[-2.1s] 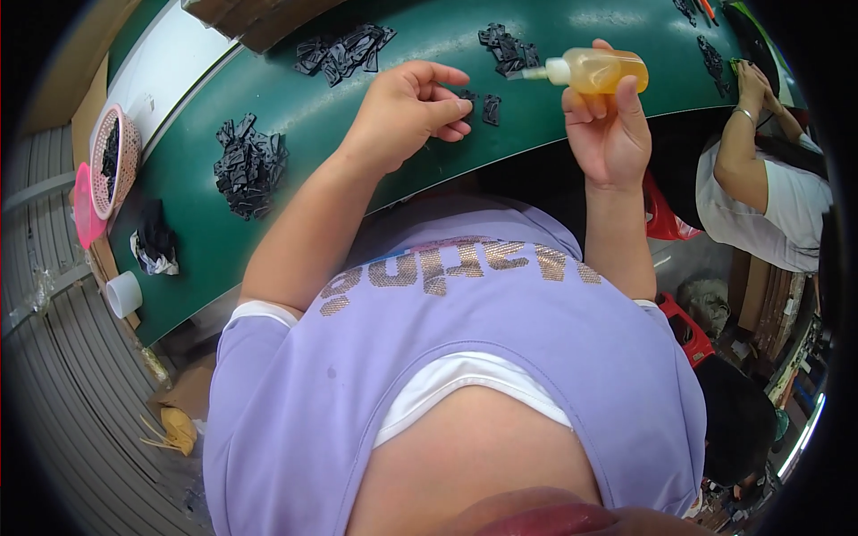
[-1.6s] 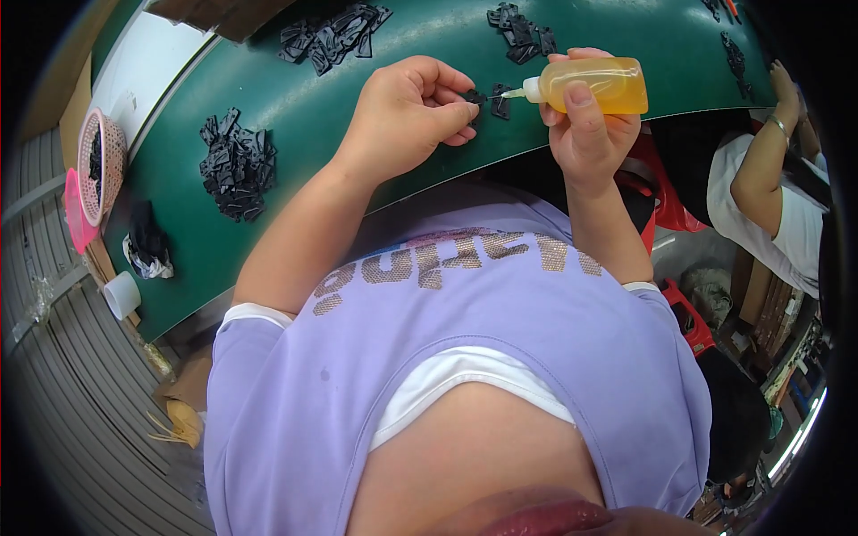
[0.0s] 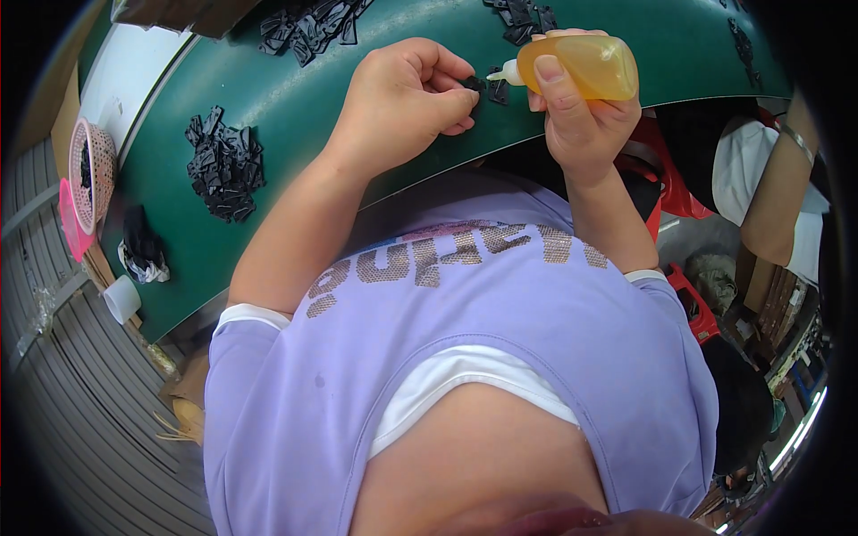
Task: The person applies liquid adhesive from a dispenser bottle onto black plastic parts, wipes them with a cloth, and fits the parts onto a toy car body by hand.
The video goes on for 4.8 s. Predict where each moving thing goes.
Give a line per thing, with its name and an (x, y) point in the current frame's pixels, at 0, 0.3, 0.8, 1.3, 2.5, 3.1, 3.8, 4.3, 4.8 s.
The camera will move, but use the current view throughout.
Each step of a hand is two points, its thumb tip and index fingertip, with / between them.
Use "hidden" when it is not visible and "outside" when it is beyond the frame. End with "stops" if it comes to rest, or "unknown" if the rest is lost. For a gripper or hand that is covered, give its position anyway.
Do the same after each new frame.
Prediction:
glue bottle with amber liquid: (574, 67) (597, 65) (574, 74) (575, 67) (611, 47) (600, 62) (588, 67) (583, 64) (578, 61)
small black plastic part: hidden hidden hidden hidden (397, 60) (463, 78) (465, 80) stops
left hand: (473, 94)/(465, 79) (469, 88)/(461, 74) (469, 84)/(464, 69) (467, 83)/(463, 67) (386, 53)/(398, 47) (457, 80)/(445, 66) (457, 83)/(449, 74) (459, 85)/(467, 68) (462, 85)/(466, 69)
right hand: (545, 64)/(555, 42) (582, 62)/(577, 37) (551, 77)/(549, 49) (553, 67)/(552, 43) (610, 40)/(596, 18) (586, 56)/(581, 31) (563, 65)/(566, 39) (563, 61)/(565, 34) (553, 55)/(555, 31)

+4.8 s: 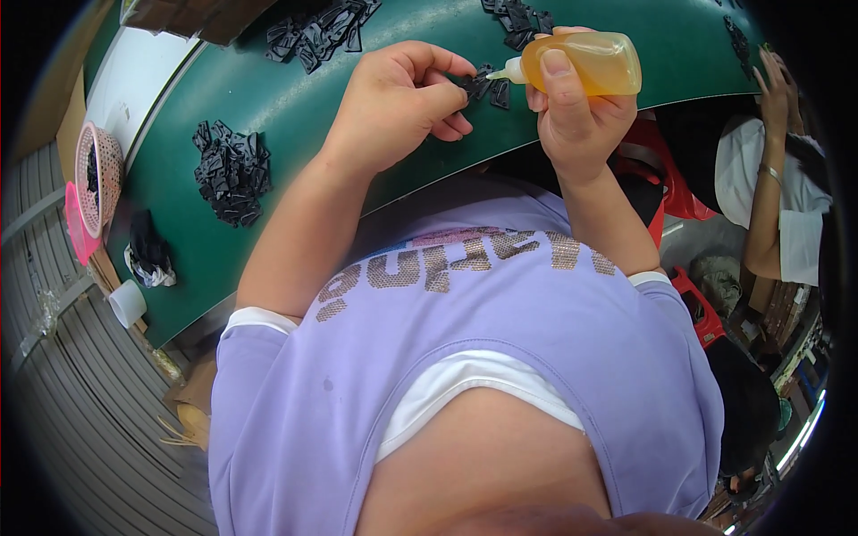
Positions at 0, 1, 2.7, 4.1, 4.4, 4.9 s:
left hand: (466, 91)/(469, 74) (466, 85)/(462, 67) (294, 87)/(292, 80) (467, 104)/(461, 85) (465, 98)/(458, 82) unknown
right hand: (553, 59)/(554, 35) (546, 78)/(545, 46) (587, 42)/(582, 27) (538, 63)/(544, 40) (566, 64)/(564, 39) (544, 79)/(542, 50)

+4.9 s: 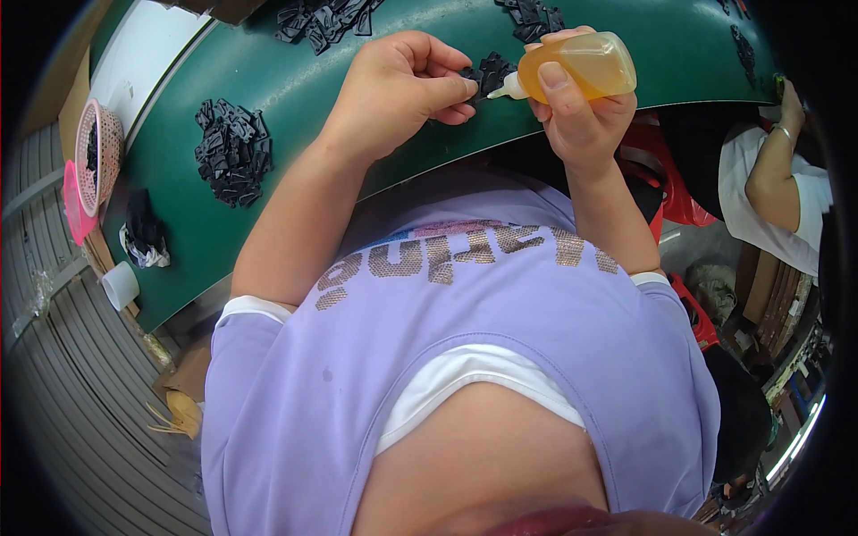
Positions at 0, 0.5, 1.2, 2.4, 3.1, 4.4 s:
glue bottle with amber liquid: (574, 68) (570, 70) (618, 36) (580, 13) (606, 20) (687, 39)
small black plastic part: hidden hidden hidden hidden (257, 99) (406, 65)
right hand: (551, 69)/(550, 42) (543, 74)/(543, 44) (640, 35)/(599, 5) (592, 28)/outside (635, 25)/(600, 5) (698, 46)/(667, 20)

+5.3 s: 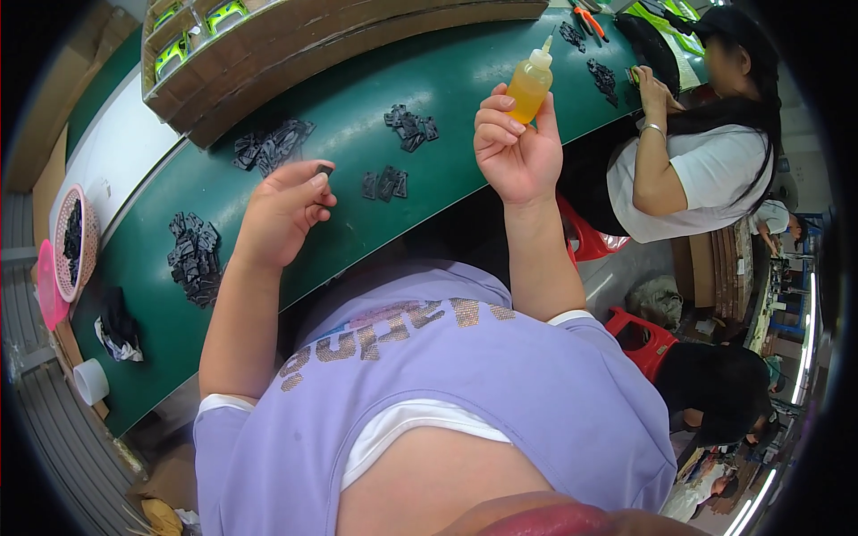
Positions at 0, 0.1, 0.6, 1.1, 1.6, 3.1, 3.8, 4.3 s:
glue bottle with amber liquid: (528, 88) (527, 90) (514, 97) (475, 126) (453, 138) (450, 131) (445, 149) (446, 147)
small black plastic part: (324, 172) (333, 172) (369, 166) (374, 181) stops
left hand: (319, 175)/(328, 166) (325, 176)/(335, 168) (362, 161)/(366, 160) (364, 173)/(373, 165) (375, 180)/(379, 161) stops
right hand: (547, 92)/(507, 88) (546, 94)/(504, 89) (547, 99)/(511, 89) (472, 131)/(463, 97) (433, 139)/(439, 119) (427, 128)/(432, 118) (428, 151)/(427, 138) (427, 150)/(428, 138)

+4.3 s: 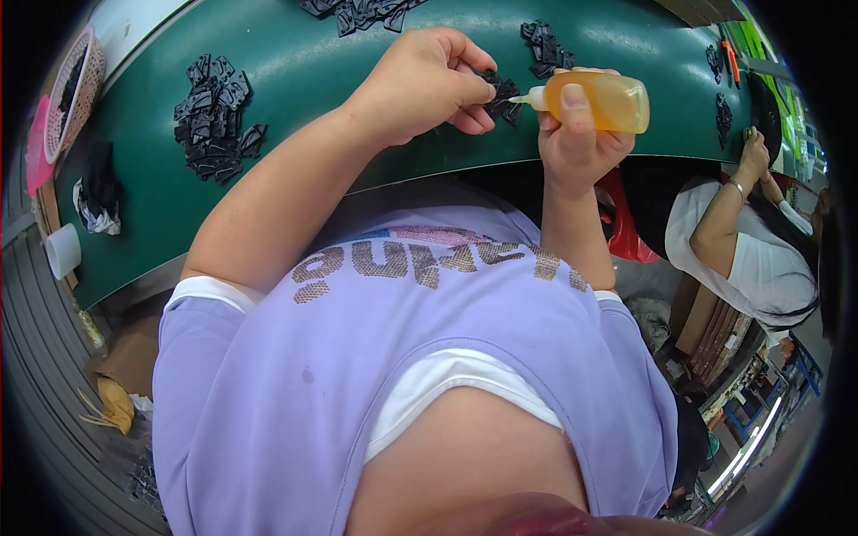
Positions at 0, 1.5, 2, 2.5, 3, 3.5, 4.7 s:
glue bottle with amber liquid: (594, 100) (627, 88) (634, 90) (625, 87) (622, 73) (643, 77) (662, 64)
small black plastic part: hidden hidden hidden hidden (179, 63) (476, 52) (465, 69)
left hand: (492, 89)/(489, 73) (463, 61)/(461, 49) (296, 17)/(285, 11) (201, 50)/(188, 67) (180, 55)/(170, 70) (480, 50)/(485, 40) (464, 61)/(474, 53)
right hand: (571, 91)/(576, 77) (653, 90)/(627, 68) (656, 87)/(626, 61) (651, 87)/(621, 68) (655, 84)/(628, 59) (657, 86)/(641, 61) (657, 71)/(651, 55)

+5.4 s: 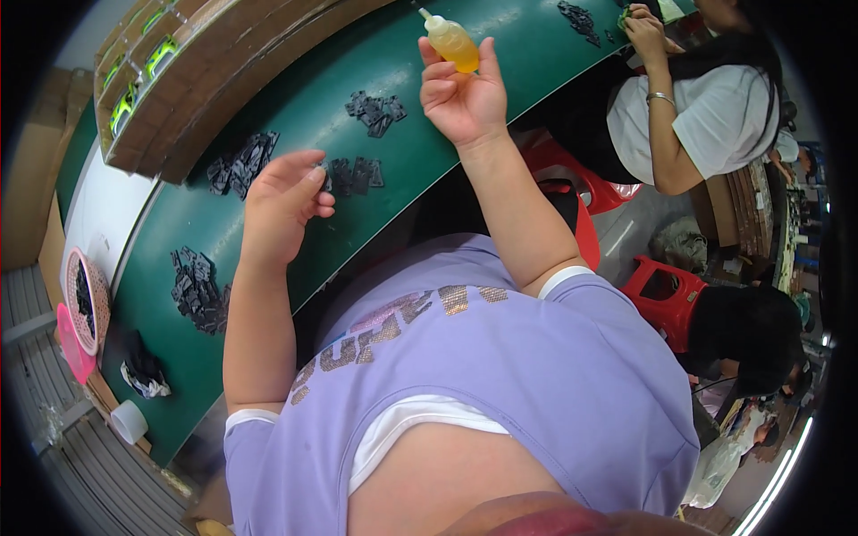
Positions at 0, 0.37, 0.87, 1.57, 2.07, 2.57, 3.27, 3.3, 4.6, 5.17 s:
glue bottle with amber liquid: (453, 44) (420, 88) (411, 90) (397, 124) (394, 125) (401, 117) (394, 129) (394, 129) (426, 89) (417, 101)
small black plastic part: (326, 176) (339, 166) (343, 169) (349, 172) (349, 170) (350, 169) (347, 170) (347, 170) hidden hidden
left hand: (318, 171)/(320, 156) (338, 169)/(336, 152) (344, 175)/(340, 162) (350, 177)/(345, 162) unknown
right hand: (491, 40)/(444, 33) (458, 81)/(429, 59) (420, 92)/(398, 68) (379, 136)/(382, 107) (371, 140)/(386, 109) (377, 133)/(391, 103) (376, 146)/(385, 111) (375, 146)/(384, 111) (427, 85)/(416, 77) (415, 100)/(406, 85)

